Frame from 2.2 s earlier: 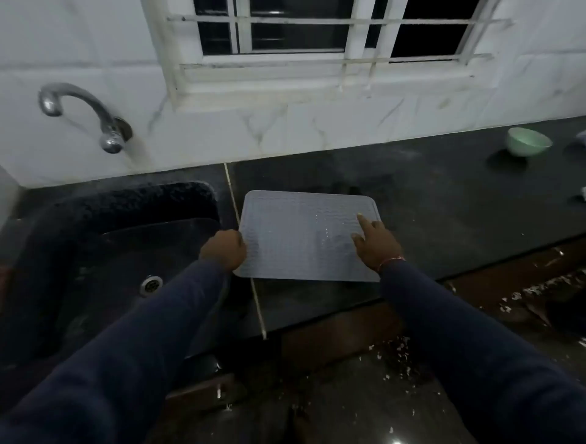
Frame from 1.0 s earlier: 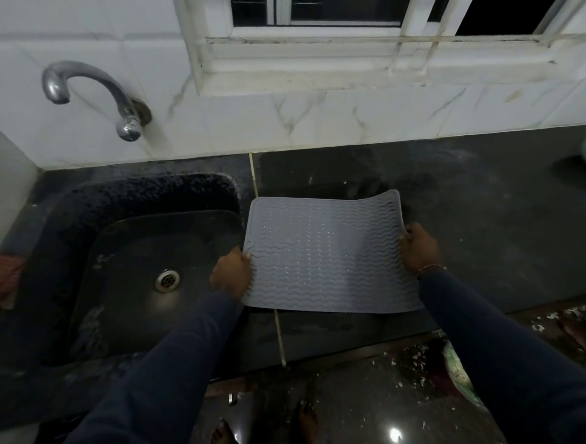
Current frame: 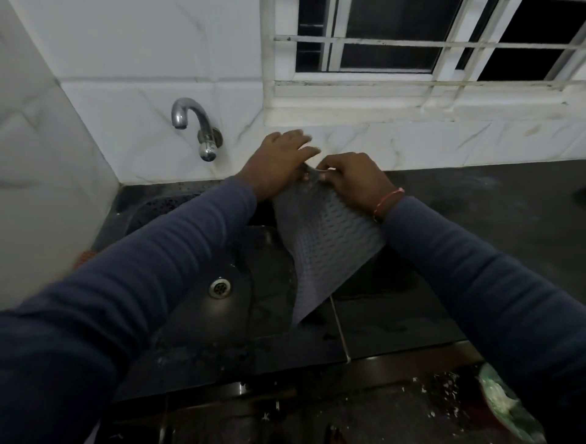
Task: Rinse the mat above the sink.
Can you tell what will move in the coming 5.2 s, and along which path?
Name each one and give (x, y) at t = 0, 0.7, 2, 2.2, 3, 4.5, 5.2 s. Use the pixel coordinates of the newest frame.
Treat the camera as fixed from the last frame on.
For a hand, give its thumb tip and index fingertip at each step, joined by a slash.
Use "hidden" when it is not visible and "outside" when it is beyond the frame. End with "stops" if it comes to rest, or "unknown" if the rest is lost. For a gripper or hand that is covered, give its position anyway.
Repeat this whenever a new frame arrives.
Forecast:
gray ribbed silicone mat: (322, 240) (246, 222) (225, 211) (231, 210) (212, 204) (211, 240) (375, 269)
left hand: (302, 173)/(312, 152) (192, 159)/(191, 163) (133, 143)/(144, 143) (139, 150)/(148, 152) (131, 147)/(131, 147) (135, 157)/(140, 157) (308, 271)/(293, 281)
right hand: (323, 174)/(317, 173) (292, 168)/(303, 170) (280, 141)/(278, 145) (280, 142)/(276, 147) (268, 138)/(265, 143) (274, 200)/(273, 208) (464, 296)/(465, 300)

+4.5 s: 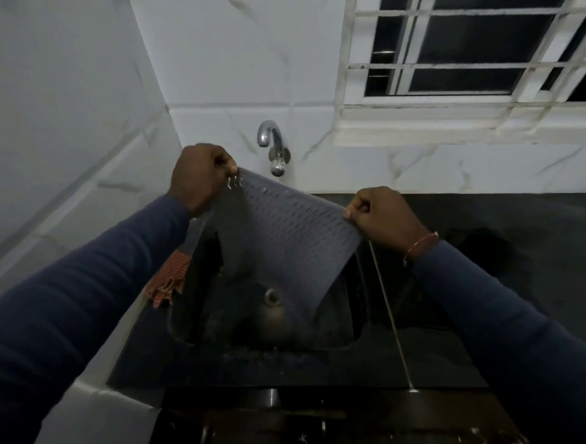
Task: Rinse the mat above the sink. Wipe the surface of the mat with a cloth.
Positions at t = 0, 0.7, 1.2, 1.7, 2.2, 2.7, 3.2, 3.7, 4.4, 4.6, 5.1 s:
gray ribbed silicone mat: (282, 247) (438, 294) (489, 269) (466, 290) (460, 291) stops
red checkered cloth: (168, 277) (168, 277) (168, 277) (168, 277) (168, 277) (168, 277) (176, 264) (362, 291) (471, 325) (463, 334) (482, 349)
left hand: (230, 169)/(233, 169) (369, 288)/(351, 297) (414, 227)/(411, 241) (384, 305)/(377, 299) (341, 309)/(337, 309) (200, 304)/(194, 300) (176, 279)/(168, 276) (354, 301)/(353, 287) (466, 299)/(475, 314) (446, 291)/(460, 309) (471, 291)/(481, 324)
right hand: (349, 213)/(348, 220) (552, 336)/(553, 342) outside (578, 345)/(580, 355) (469, 312)/(471, 312) (279, 306)/(282, 301) (254, 309)/(259, 306) (353, 277)/(351, 280) (470, 319)/(453, 311) (485, 310)/(471, 313) (475, 337)/(467, 327)

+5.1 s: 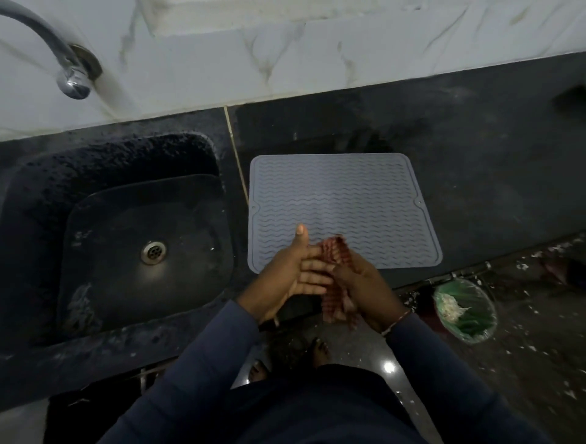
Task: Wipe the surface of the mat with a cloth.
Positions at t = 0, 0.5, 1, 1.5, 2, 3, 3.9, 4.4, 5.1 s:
red checkered cloth: (337, 275) (333, 264) (341, 256) (390, 245) (429, 243) (405, 240) (364, 233) (417, 227) (357, 220)
left hand: (307, 228)/(330, 254) (305, 245)/(301, 226) (316, 225)/(313, 212) (324, 232)/(320, 217) (321, 230)/(319, 215) (318, 226)/(314, 210) stops
right hand: (328, 267)/(323, 256) (348, 286)/(337, 258) (324, 268)/(332, 257) (375, 244)/(376, 239) (415, 242)/(415, 238) (400, 250)/(408, 243) (354, 227)/(367, 223) (419, 221)/(425, 222) (350, 221)/(353, 219)

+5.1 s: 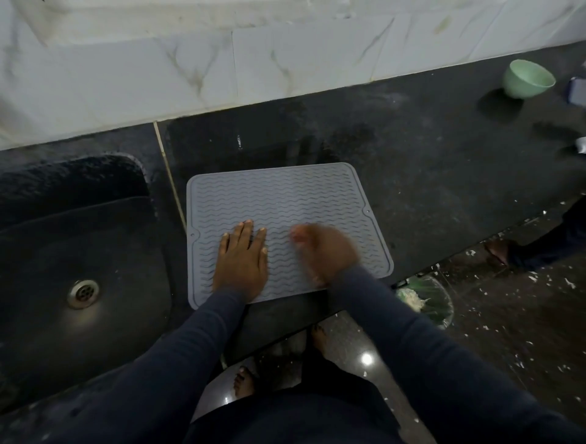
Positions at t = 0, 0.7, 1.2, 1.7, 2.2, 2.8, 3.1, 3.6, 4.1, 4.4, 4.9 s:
red checkered cloth: (302, 240) (267, 246) (272, 240) (332, 220) (350, 224) (333, 253) (360, 271) (370, 276) (354, 264) (296, 249) (321, 223)
left hand: (263, 249)/(259, 230) (263, 249)/(260, 230) (261, 248)/(258, 229) (262, 248)/(260, 231) (262, 248)/(259, 231) (277, 253)/(274, 238) (275, 256)/(274, 244) (270, 255)/(272, 239) (269, 256)/(272, 239) (269, 247)/(268, 235) (266, 250)/(266, 235)
right hand: (297, 240)/(301, 237) (264, 247)/(266, 244) (274, 233)/(278, 233) (325, 213)/(333, 220) (344, 215)/(351, 222) (327, 249)/(332, 251) (353, 268)/(362, 267) (366, 269)/(373, 269) (345, 259)/(355, 257) (292, 246)/(298, 246) (317, 219)/(323, 225)

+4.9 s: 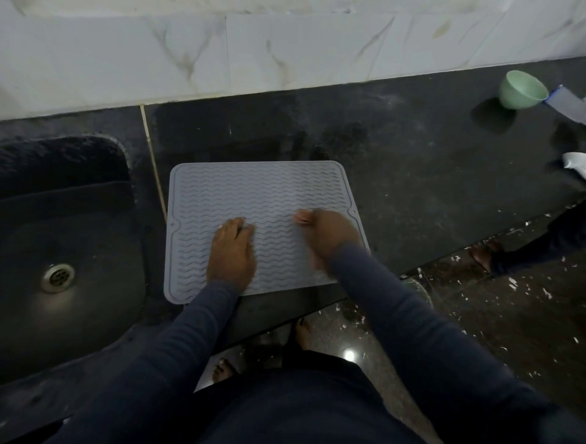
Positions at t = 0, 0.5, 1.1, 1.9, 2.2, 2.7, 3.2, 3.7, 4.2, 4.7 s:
red checkered cloth: (305, 222) (337, 224) (309, 211) (304, 219) (287, 204) (294, 195) (287, 196) (305, 199) (330, 203) (341, 206)
left hand: (247, 245)/(248, 230) (247, 248)/(249, 230) (246, 237)/(248, 226) (245, 225)/(242, 208) (246, 226)/(242, 208) (246, 226)/(242, 208) (246, 225)/(242, 206) (247, 226)/(243, 209) (245, 227)/(243, 211) (245, 223)/(243, 206)
right hand: (301, 217)/(307, 223) (335, 219)/(338, 220) (306, 206)/(313, 212) (297, 211)/(301, 209) (281, 197)/(287, 204) (290, 192)/(297, 198) (283, 192)/(290, 199) (302, 194)/(308, 199) (327, 200)/(336, 206) (332, 199)/(345, 203)

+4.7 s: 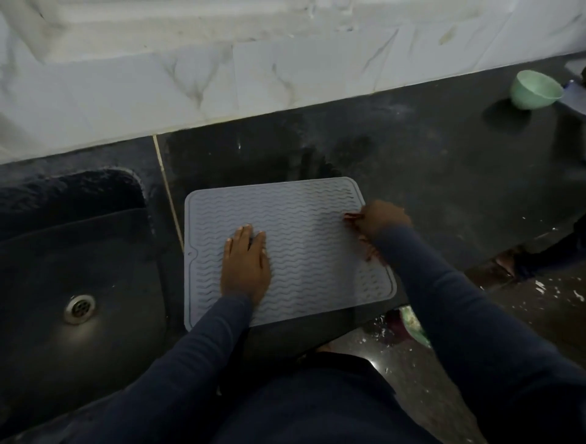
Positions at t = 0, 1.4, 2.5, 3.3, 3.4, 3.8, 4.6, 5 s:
red checkered cloth: (357, 224) (301, 222) (308, 211) (313, 196) (272, 198) (334, 192) (282, 200) (347, 190)
left hand: (261, 248)/(258, 230) (271, 234)/(263, 215) (272, 233)/(262, 214) (274, 222)/(262, 209) (276, 211)/(260, 199) stops
right hand: (348, 218)/(362, 220) (291, 213)/(294, 213) (299, 203)/(300, 200) (305, 183)/(303, 187) (269, 192)/(268, 193) (323, 172)/(330, 185) (273, 185)/(274, 191) (339, 175)/(347, 186)

